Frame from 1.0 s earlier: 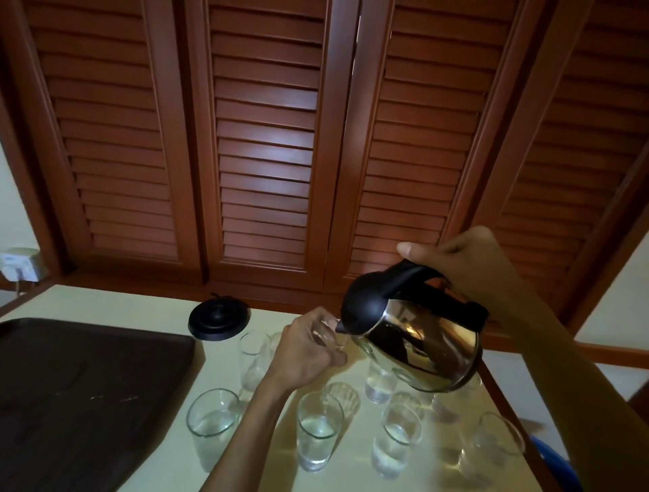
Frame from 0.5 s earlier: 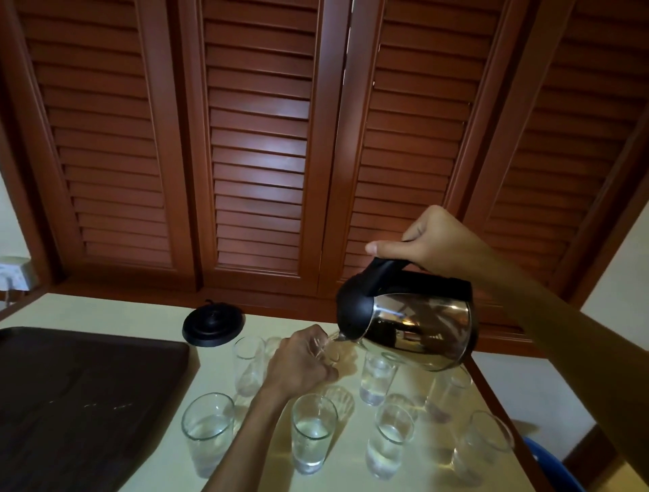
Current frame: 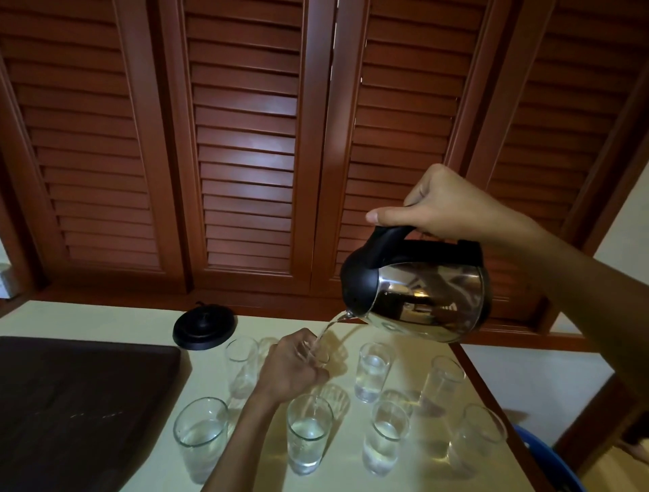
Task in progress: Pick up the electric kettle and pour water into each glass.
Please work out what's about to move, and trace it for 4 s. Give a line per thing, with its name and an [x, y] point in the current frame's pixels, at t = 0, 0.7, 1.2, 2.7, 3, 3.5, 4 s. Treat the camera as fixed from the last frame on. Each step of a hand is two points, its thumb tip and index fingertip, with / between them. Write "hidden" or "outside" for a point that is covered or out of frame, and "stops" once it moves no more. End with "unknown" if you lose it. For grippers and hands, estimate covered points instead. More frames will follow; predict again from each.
steel electric kettle with black handle: [418, 292] [420, 285] [416, 294] [390, 349] [384, 346] [376, 344] [357, 339]
left hand: [324, 376]/[320, 359] [325, 374]/[324, 356] [327, 370]/[324, 351] [321, 380]/[319, 356] [326, 380]/[323, 354] [332, 350]/[311, 314] [270, 342]/[272, 312]
right hand: [366, 216]/[405, 239] [369, 211]/[414, 226] [364, 219]/[397, 242] [460, 302]/[462, 329] [454, 299]/[453, 328] [448, 296]/[448, 321] [426, 282]/[428, 317]

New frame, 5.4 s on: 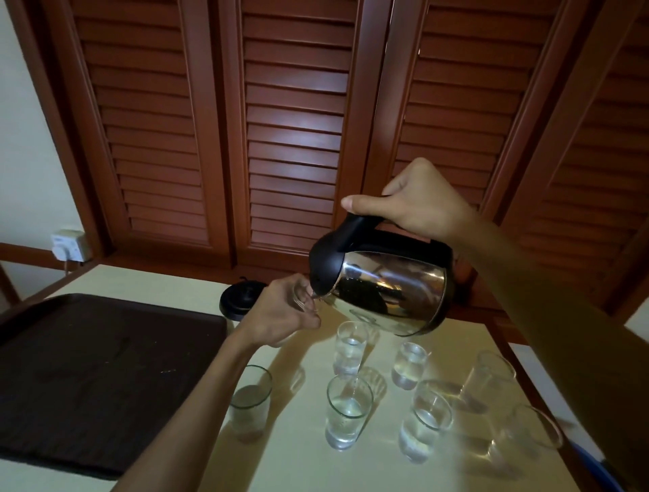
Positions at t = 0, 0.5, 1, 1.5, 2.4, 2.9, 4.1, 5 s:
steel electric kettle with black handle: [384, 282] [389, 261] [389, 254] [391, 252] [390, 270] [384, 295] [305, 254] [250, 264]
small clear drinking glass: [292, 311] [297, 319] [290, 323] [287, 324] [293, 324] [295, 311] [286, 339] [286, 339]
left hand: [316, 325]/[313, 303] [319, 332]/[319, 313] [311, 336]/[311, 318] [307, 338]/[307, 321] [316, 336]/[314, 317] [319, 310]/[314, 291] [269, 233]/[283, 241] [239, 228]/[226, 242]
right hand: [343, 202]/[394, 226] [326, 196]/[385, 203] [320, 191]/[370, 194] [323, 185]/[378, 193] [332, 196]/[391, 211] [403, 203]/[425, 242] [352, 194]/[352, 222] [289, 234]/[291, 256]

